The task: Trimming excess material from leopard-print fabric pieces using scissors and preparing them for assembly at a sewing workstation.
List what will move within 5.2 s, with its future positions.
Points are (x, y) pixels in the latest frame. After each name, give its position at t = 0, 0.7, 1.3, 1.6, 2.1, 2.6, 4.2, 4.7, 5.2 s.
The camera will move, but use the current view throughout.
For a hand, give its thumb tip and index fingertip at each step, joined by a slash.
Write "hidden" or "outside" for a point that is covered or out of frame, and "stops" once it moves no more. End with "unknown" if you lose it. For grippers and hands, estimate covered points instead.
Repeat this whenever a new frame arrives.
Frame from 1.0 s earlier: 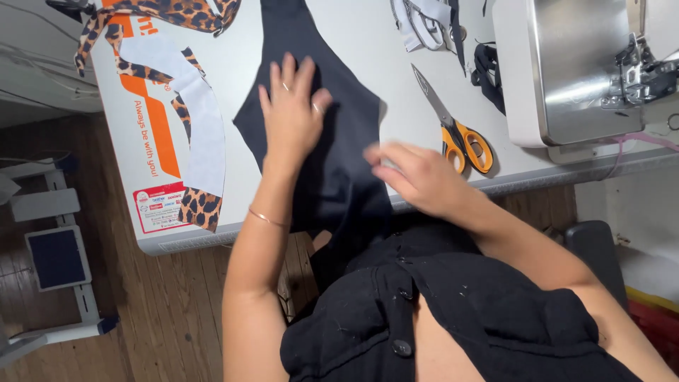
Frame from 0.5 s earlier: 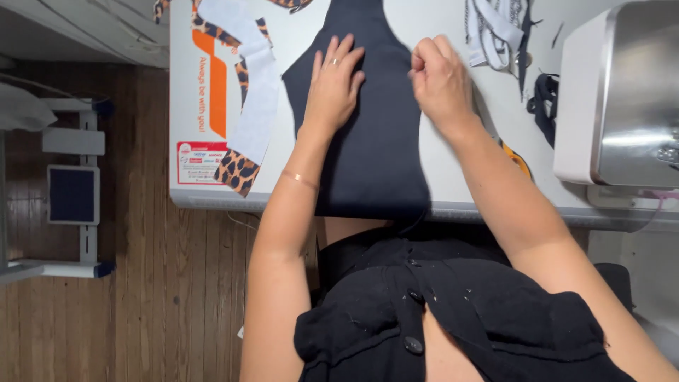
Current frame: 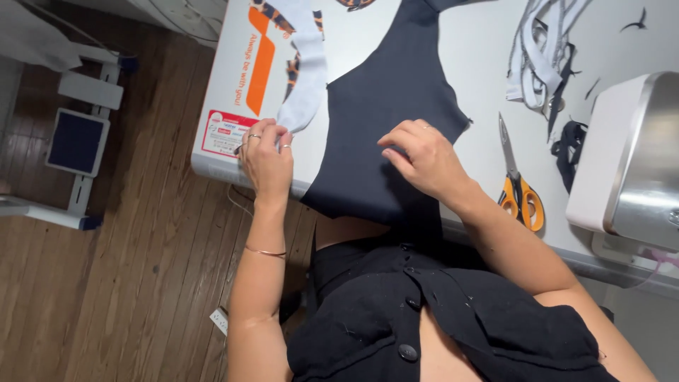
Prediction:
black swimsuit fabric panel: (377, 133) (377, 133) (377, 133) (377, 133) (397, 121) (362, 84) (331, 109) stops
curved leopard-print strip with white back: (310, 64) (324, 127) (471, 105) (451, 110) (470, 70) (465, 70) (478, 95) (418, 102) (446, 141)
curved leopard-print strip with white back: (292, 72) (334, 155) (500, 80) (484, 81) stops
left hand: (292, 135)/(286, 135) (286, 75)/(257, 62) (425, 168)/(434, 167) (420, 100)/(433, 82) outside outside (443, 188)/(448, 186) (373, 199)/(371, 192) (414, 238)/(419, 227)
right hand: (386, 151)/(384, 145) (378, 169)/(369, 168) unknown

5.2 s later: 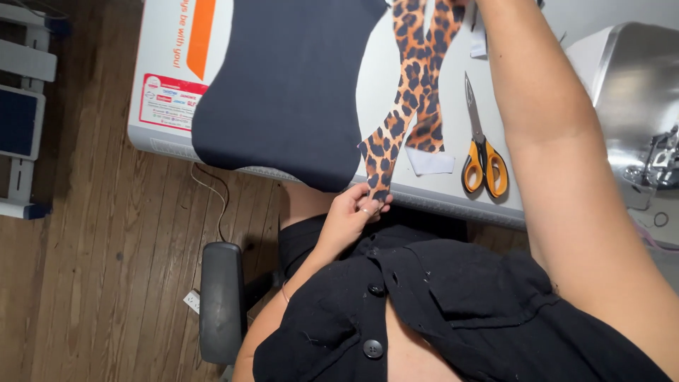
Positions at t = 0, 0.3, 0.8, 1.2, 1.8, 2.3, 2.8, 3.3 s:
curved leopard-print strip with white back: (406, 98) (407, 108) (384, 138) (374, 145) (371, 134) (375, 103) (344, 110) (354, 103)
left hand: (376, 201)/(381, 190) (378, 213)/(384, 210) (343, 244)/(354, 233) (321, 238)/(331, 229) (307, 233)/(307, 219) (356, 199)/(361, 198) (305, 214)/(302, 226) (368, 12)/outside
right hand: outside/(446, 1) (439, 35)/(442, 30) (381, 119)/(378, 86) (372, 132)/(371, 94) (394, 93)/(383, 81) (417, 40)/(425, 48) (366, 20)/outside (352, 160)/(346, 151)

